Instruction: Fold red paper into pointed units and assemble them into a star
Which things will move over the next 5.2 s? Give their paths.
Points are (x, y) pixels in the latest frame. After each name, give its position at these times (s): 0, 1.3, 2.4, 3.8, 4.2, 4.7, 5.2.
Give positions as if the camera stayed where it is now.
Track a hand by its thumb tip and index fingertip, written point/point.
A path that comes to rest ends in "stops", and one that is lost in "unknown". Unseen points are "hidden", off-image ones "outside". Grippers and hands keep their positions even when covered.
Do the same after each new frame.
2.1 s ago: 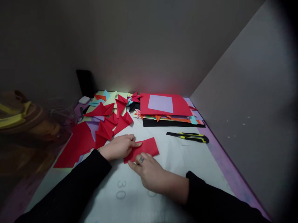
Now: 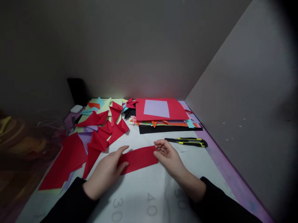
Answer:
red square origami paper: (138, 159) (142, 152) (141, 150) (137, 152) (140, 152) stops
left hand: (125, 162)/(128, 147) (130, 161)/(130, 162) (128, 161)/(128, 161) (121, 152)/(120, 142) (125, 161)/(135, 155) (133, 174)/(140, 169) (136, 180)/(142, 176)
right hand: (154, 151)/(155, 144) (158, 146)/(161, 140) (158, 147)/(162, 140) (152, 160)/(143, 161) (152, 161)/(147, 165) (155, 167)/(150, 174) (155, 165)/(156, 169)

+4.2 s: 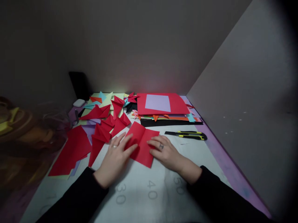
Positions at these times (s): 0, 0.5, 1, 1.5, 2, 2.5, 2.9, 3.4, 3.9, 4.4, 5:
left hand: (127, 152)/(137, 146) (135, 163)/(141, 159) (138, 168)/(144, 165) (136, 166)/(143, 164) (143, 171)/(146, 160) (142, 174)/(143, 166) (143, 174)/(142, 168) (144, 183)/(142, 169) (142, 182)/(141, 170) (143, 181)/(142, 171) (125, 151)/(134, 150)
right hand: (153, 151)/(148, 155) (155, 157)/(151, 163) (155, 156)/(156, 159) (148, 145)/(150, 148) (147, 143)/(149, 146) (147, 142)/(149, 146) (147, 142)/(148, 146) (150, 154)/(146, 154) (157, 153)/(155, 150) (152, 161)/(147, 154) (152, 161)/(147, 153)

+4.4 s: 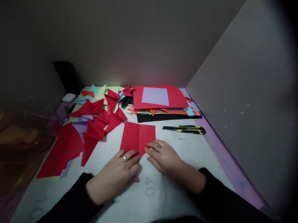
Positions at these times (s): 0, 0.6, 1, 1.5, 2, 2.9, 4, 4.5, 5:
red square origami paper: (138, 138) (138, 139) (130, 142) (130, 141) (129, 145) (128, 145) (130, 139) stops
left hand: (139, 179)/(138, 169) (120, 149)/(130, 148) unknown
right hand: (148, 158)/(144, 151) (149, 158)/(144, 149) (147, 160)/(140, 155) (148, 162)/(139, 163) (149, 164)/(140, 157) (149, 163)/(140, 156) (149, 166)/(139, 160) (148, 166)/(140, 158) (148, 168)/(138, 162)

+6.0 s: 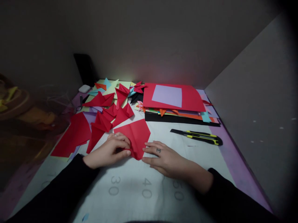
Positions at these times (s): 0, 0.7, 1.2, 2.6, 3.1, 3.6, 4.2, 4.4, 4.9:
red square origami paper: (135, 137) (135, 136) (136, 136) (135, 136) (132, 139) (132, 144) (131, 146) (130, 145) (133, 148)
left hand: (132, 152)/(131, 156) (134, 142)/(131, 145) (133, 141)/(131, 145) (126, 140)/(121, 137) (142, 181)/(139, 154) (129, 166)/(124, 146) (130, 172)/(126, 148) (129, 173)/(123, 148) (129, 164)/(128, 144)
right hand: (150, 166)/(143, 161) (150, 167)/(141, 156) (149, 169)/(140, 160) (144, 176)/(136, 158) (146, 178)/(137, 160) (147, 176)/(136, 162) (148, 163)/(142, 147) (142, 161)/(136, 147) (134, 190)/(133, 163)

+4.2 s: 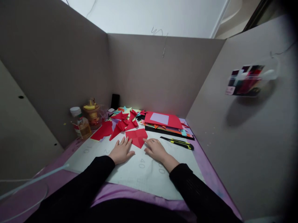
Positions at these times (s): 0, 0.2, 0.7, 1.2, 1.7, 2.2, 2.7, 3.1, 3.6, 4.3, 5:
red square origami paper: (137, 137) (136, 136) (139, 130) (142, 138) (139, 141) (140, 143) stops
left hand: (134, 152)/(133, 140) (134, 152)/(132, 139) (136, 139)/(136, 131) (139, 143)/(138, 141) (132, 144)/(131, 136) (136, 160)/(140, 158) (137, 163)/(141, 158) (138, 157)/(138, 160) (139, 151)/(137, 156) (138, 153)/(137, 156) (136, 151)/(141, 151)
right hand: (145, 149)/(143, 139) (142, 146)/(139, 139) (137, 150)/(138, 135) (150, 138)/(150, 133) (141, 149)/(136, 148) (146, 152)/(143, 151) (149, 148)/(148, 148) (147, 142)/(147, 144) (146, 140)/(146, 143) stops

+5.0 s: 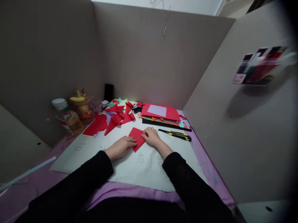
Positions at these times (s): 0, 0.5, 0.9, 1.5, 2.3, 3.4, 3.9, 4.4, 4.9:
left hand: (133, 146)/(138, 146) (142, 156)/(144, 157) (141, 145)/(143, 145) (143, 145)/(141, 148) (142, 145)/(140, 149) (138, 147)/(144, 147) stops
right hand: (142, 134)/(144, 136) (141, 134)/(141, 134) (140, 134)/(141, 134) (141, 133)/(140, 133) (140, 134)/(140, 134) (149, 150)/(141, 150) (147, 151)/(143, 153) (149, 136)/(144, 133) (147, 144)/(140, 140)

